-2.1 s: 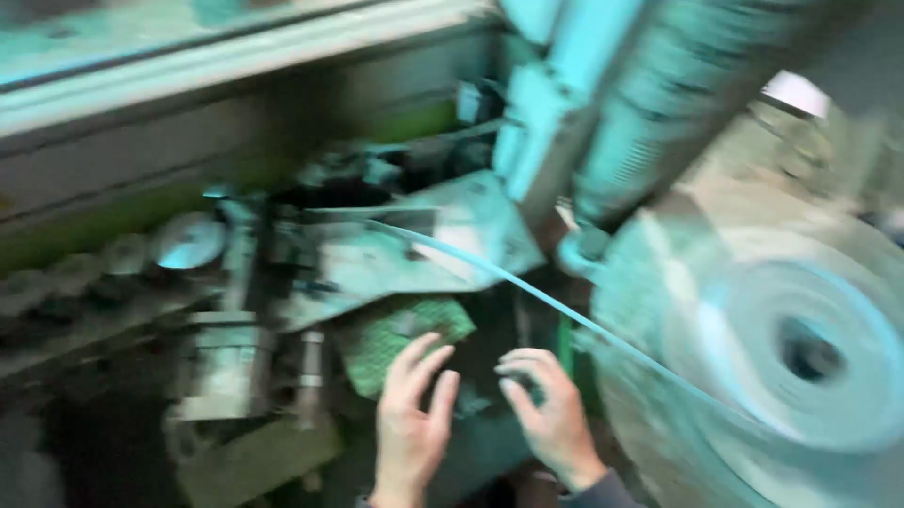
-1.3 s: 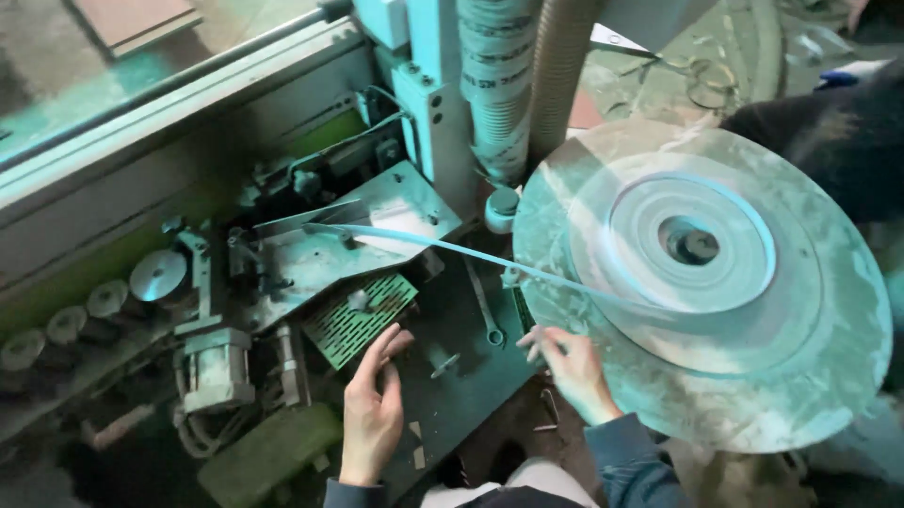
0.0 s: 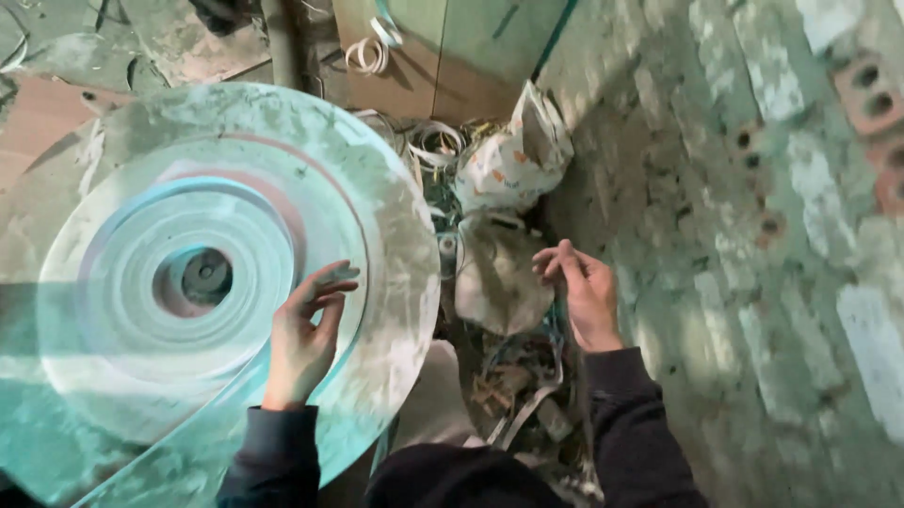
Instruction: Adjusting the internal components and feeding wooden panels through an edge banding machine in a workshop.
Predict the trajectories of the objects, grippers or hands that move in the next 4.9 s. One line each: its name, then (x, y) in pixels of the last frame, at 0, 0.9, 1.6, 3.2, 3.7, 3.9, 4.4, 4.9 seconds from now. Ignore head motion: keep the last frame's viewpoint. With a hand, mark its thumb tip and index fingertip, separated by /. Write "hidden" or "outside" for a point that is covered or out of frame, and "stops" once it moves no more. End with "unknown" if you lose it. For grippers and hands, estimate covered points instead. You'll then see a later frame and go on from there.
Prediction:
left hand: (334, 295)/(347, 263) (233, 208)/(220, 184) (167, 44)/(142, 39) outside outside outside outside outside
right hand: (559, 240)/(544, 266) (262, 21)/(261, 31) outside outside outside outside outside outside

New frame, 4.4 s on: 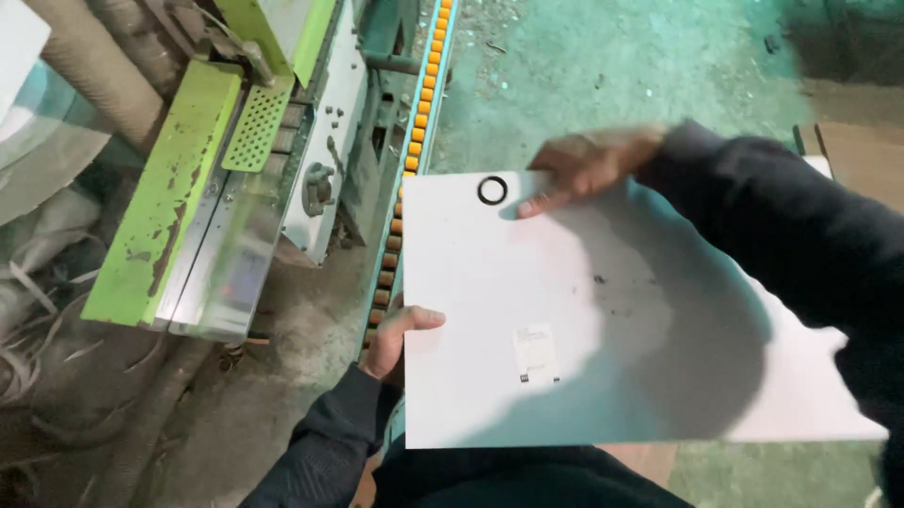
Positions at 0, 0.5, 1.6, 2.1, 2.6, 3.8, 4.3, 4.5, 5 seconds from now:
white panel with two black rings: (607, 310) (566, 193) (301, 255) (289, 198) (327, 125) outside stops
left hand: (439, 313)/(460, 274) (514, 268)/(471, 231) unknown
right hand: (519, 217)/(541, 208) (617, 96)/(613, 120) (393, 193)/(393, 209) (373, 169)/(370, 191) (385, 108)/(387, 134) (452, 40)/(455, 43) (454, 55)/(455, 49) stops

